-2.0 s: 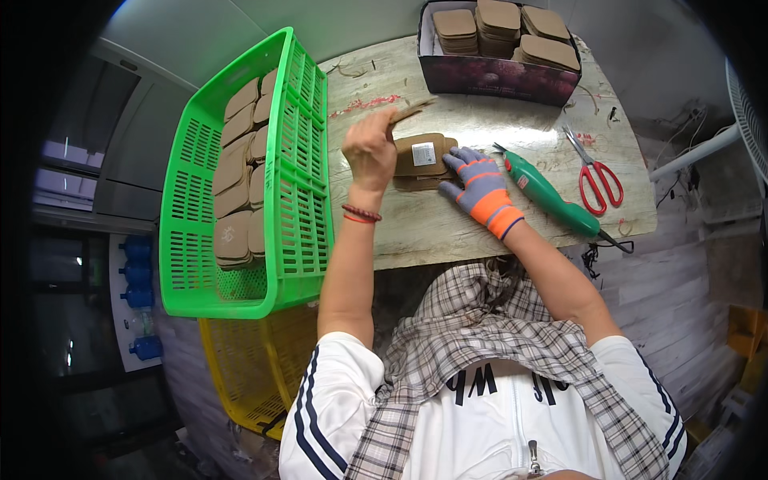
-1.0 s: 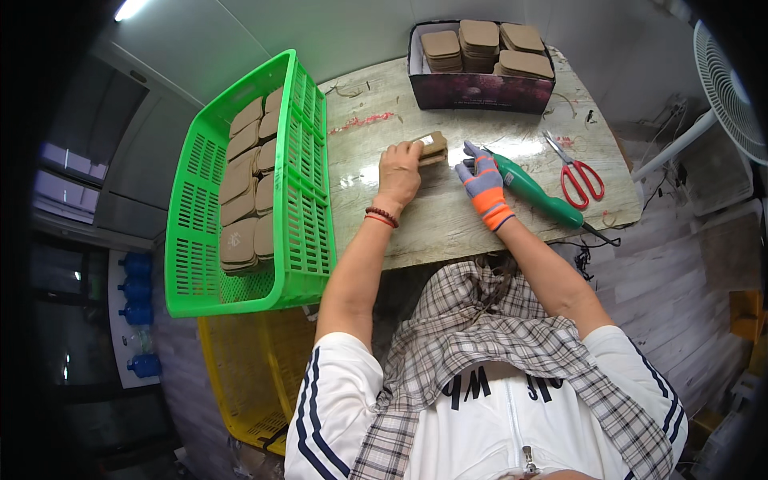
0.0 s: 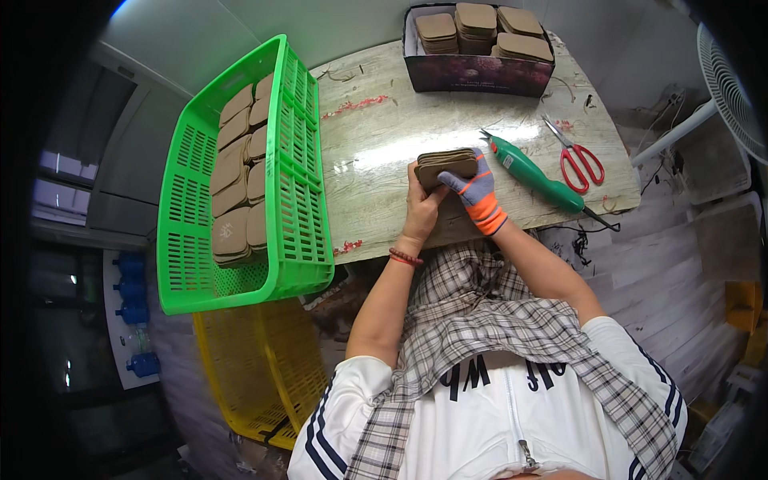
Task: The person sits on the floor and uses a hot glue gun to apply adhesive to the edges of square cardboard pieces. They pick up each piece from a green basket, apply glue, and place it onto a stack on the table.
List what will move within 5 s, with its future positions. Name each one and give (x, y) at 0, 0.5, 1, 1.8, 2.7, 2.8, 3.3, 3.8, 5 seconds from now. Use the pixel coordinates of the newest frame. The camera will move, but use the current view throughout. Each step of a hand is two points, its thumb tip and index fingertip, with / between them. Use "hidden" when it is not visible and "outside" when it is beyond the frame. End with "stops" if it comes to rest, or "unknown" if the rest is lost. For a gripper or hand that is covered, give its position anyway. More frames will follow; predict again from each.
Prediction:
small stack of brown pads: (445, 167) (448, 173) (427, 151) (438, 26) hidden hidden hidden (422, 20) (422, 20)
left hand: (448, 189)/(431, 161) (453, 190)/(437, 165) (425, 160)/(418, 138) (423, 25)/(420, 28) (472, 205)/(469, 186) (457, 202)/(459, 200) (479, 246)/(487, 238) (424, 261)/(425, 254) (326, 337)/(317, 324)
right hand: (437, 176)/(454, 151) (460, 175)/(471, 142) (498, 151)/(489, 150) (467, 187)/(470, 183) (512, 169)/(464, 185) (506, 175)/(442, 196) (512, 184)/(439, 188) (522, 167)/(465, 167) (531, 161)/(537, 145)

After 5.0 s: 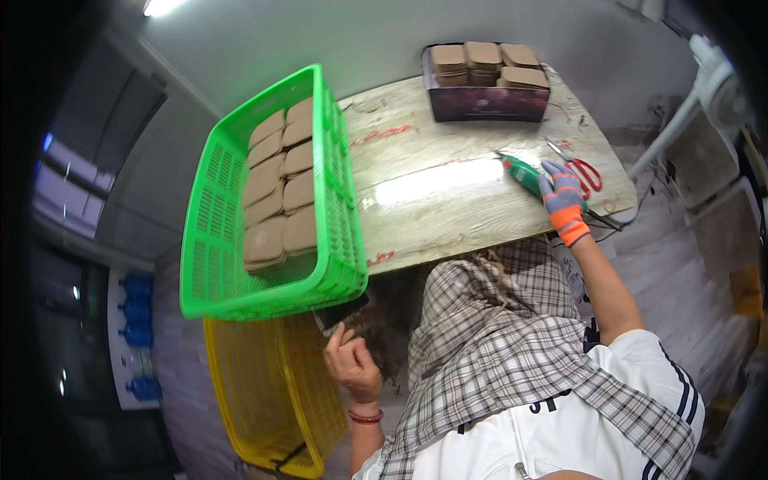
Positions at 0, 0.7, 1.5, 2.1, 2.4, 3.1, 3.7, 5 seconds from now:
thin bunch of brown pads: hidden hidden (265, 182) (248, 175) (265, 200) (269, 198) (268, 199) hidden
tall stack of brown pads: (263, 209) (263, 209) (263, 209) (263, 209) (263, 209) (261, 205) (261, 205) (224, 123)
left hand: (359, 341)/(352, 325) (406, 205)/(414, 203) (241, 186)/(252, 206) (229, 182)/(229, 185) (248, 204)/(246, 210) (259, 197)/(264, 206) (257, 199)/(262, 205) (202, 124)/(210, 121)
right hand: (542, 179)/(545, 164) (556, 94)/(549, 94) (493, 212)/(485, 189) (495, 208)/(488, 190) (496, 207)/(489, 189) (496, 206)/(491, 189) (497, 204)/(491, 189) (491, 203)/(488, 189)

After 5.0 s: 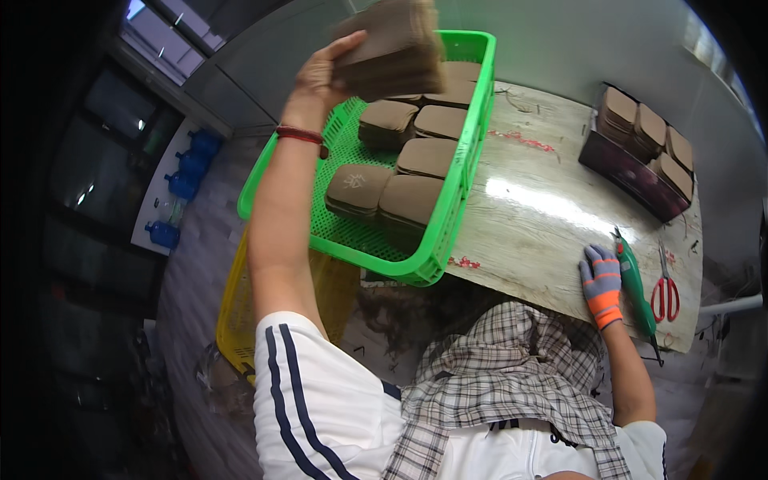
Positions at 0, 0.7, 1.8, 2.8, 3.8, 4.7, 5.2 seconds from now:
tall stack of brown pads: (389, 50) (580, 219) stops
stack of brown pads with white mark: (358, 191) (358, 191) (362, 188) (349, 77) (588, 162) stops
left hand: (355, 36)/(364, 37) (582, 195)/(574, 191) (360, 170)/(362, 178) (320, 69)/(331, 68) (584, 139)/(552, 131) (415, 187)/(411, 192) (410, 191)/(412, 194)
right hand: (585, 264)/(590, 251) (613, 249)/(614, 245) (614, 253)/(616, 247) (606, 252)/(609, 248) stops

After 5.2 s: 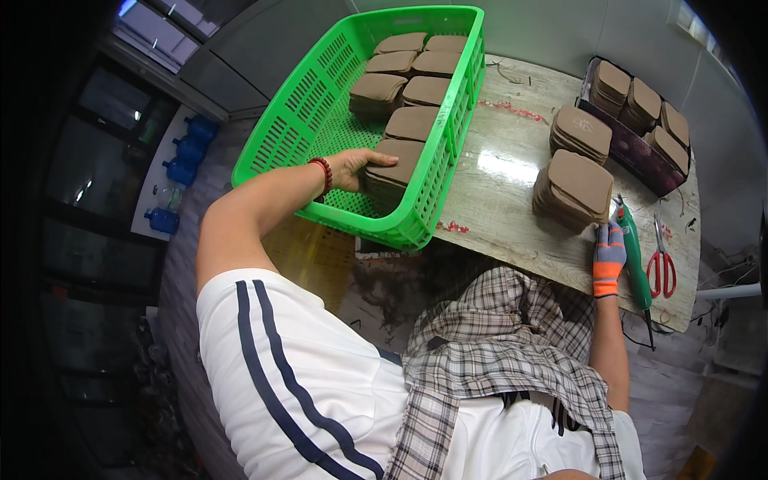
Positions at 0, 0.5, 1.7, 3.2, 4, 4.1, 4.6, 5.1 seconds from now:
tall stack of brown pads: (392, 169) (386, 172) (549, 236) stops
tall stack of brown pads: (410, 124) (410, 124) (410, 124) (408, 129) (522, 31) (554, 57) (508, 124) (538, 117)
left hand: (397, 160)/(400, 164) (387, 164)/(387, 167) (541, 217)/(527, 203) (408, 120)/(407, 125) (462, 5)/(476, 3) (513, 32)/(516, 31) (492, 105)/(493, 106) (518, 141)/(493, 126)

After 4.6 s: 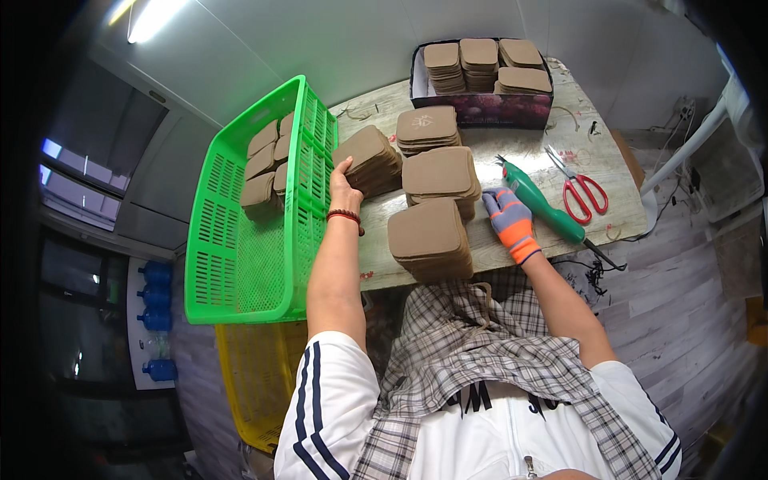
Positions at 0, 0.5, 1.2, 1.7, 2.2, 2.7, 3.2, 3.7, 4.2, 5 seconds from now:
green electric cutter: (541, 205) (541, 205) (549, 211) (566, 241) (575, 254) (554, 277) (552, 272) (565, 263) (569, 284) (553, 296)
tall stack of brown pads: (430, 239) (430, 239) (470, 212) (479, 239) stops
tall stack of brown pads: (368, 161) (382, 141) stops
single brown pad: hidden hidden hidden (481, 207) (451, 222) (457, 226) (470, 243) (483, 267) (475, 273) (447, 306)
left hand: (348, 153)/(351, 151) (369, 176)/(352, 173) (451, 199)/(427, 192) (466, 209)/(440, 177) (450, 212)/(438, 198) (461, 215)/(452, 196) (482, 229)/(472, 210) (492, 250)/(486, 233) (465, 256)/(469, 233) (444, 269)/(437, 256)
right hand: (486, 198)/(489, 195) (493, 201)/(496, 192) (540, 222)/(553, 192) (554, 254)/(568, 230) (566, 259)/(569, 252) (546, 297)/(551, 284) (543, 294)/(550, 280) (557, 284)/(561, 272) (561, 309)/(566, 289) (547, 317)/(548, 304)

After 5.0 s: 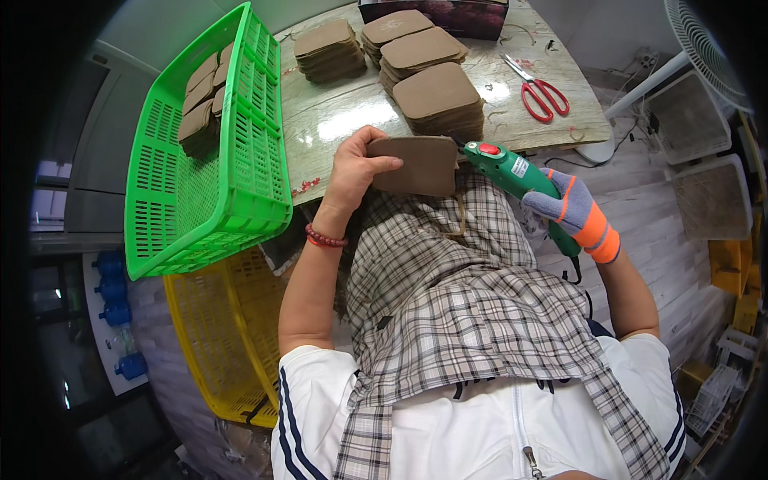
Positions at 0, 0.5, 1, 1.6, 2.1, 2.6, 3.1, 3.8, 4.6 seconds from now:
green electric cutter: (527, 181) (515, 191) (482, 174) (533, 184) (539, 180) (541, 154) (554, 139) (555, 163) (526, 163)
single brown pad: (413, 166) (414, 176) (420, 201) (357, 148) stops
single brown pad: (436, 90) (436, 90) (436, 90) (441, 89) (444, 73) (442, 55) (477, 90) (448, 106) (413, 149)
left hand: (401, 160)/(392, 145) (404, 159)/(403, 146) (409, 176)/(411, 157) (420, 105)/(398, 81) (423, 85)/(412, 74) (441, 76)/(424, 65) (472, 113)/(460, 96) (423, 122)/(422, 99) (399, 147)/(397, 126)
right hand: (525, 197)/(523, 190) (512, 210)/(512, 198) (482, 192)/(481, 178) (528, 198)/(531, 192) (535, 193)/(538, 186) (538, 173)/(539, 166) (546, 158)/(547, 155) (553, 186)/(551, 173) (526, 184)/(526, 176)

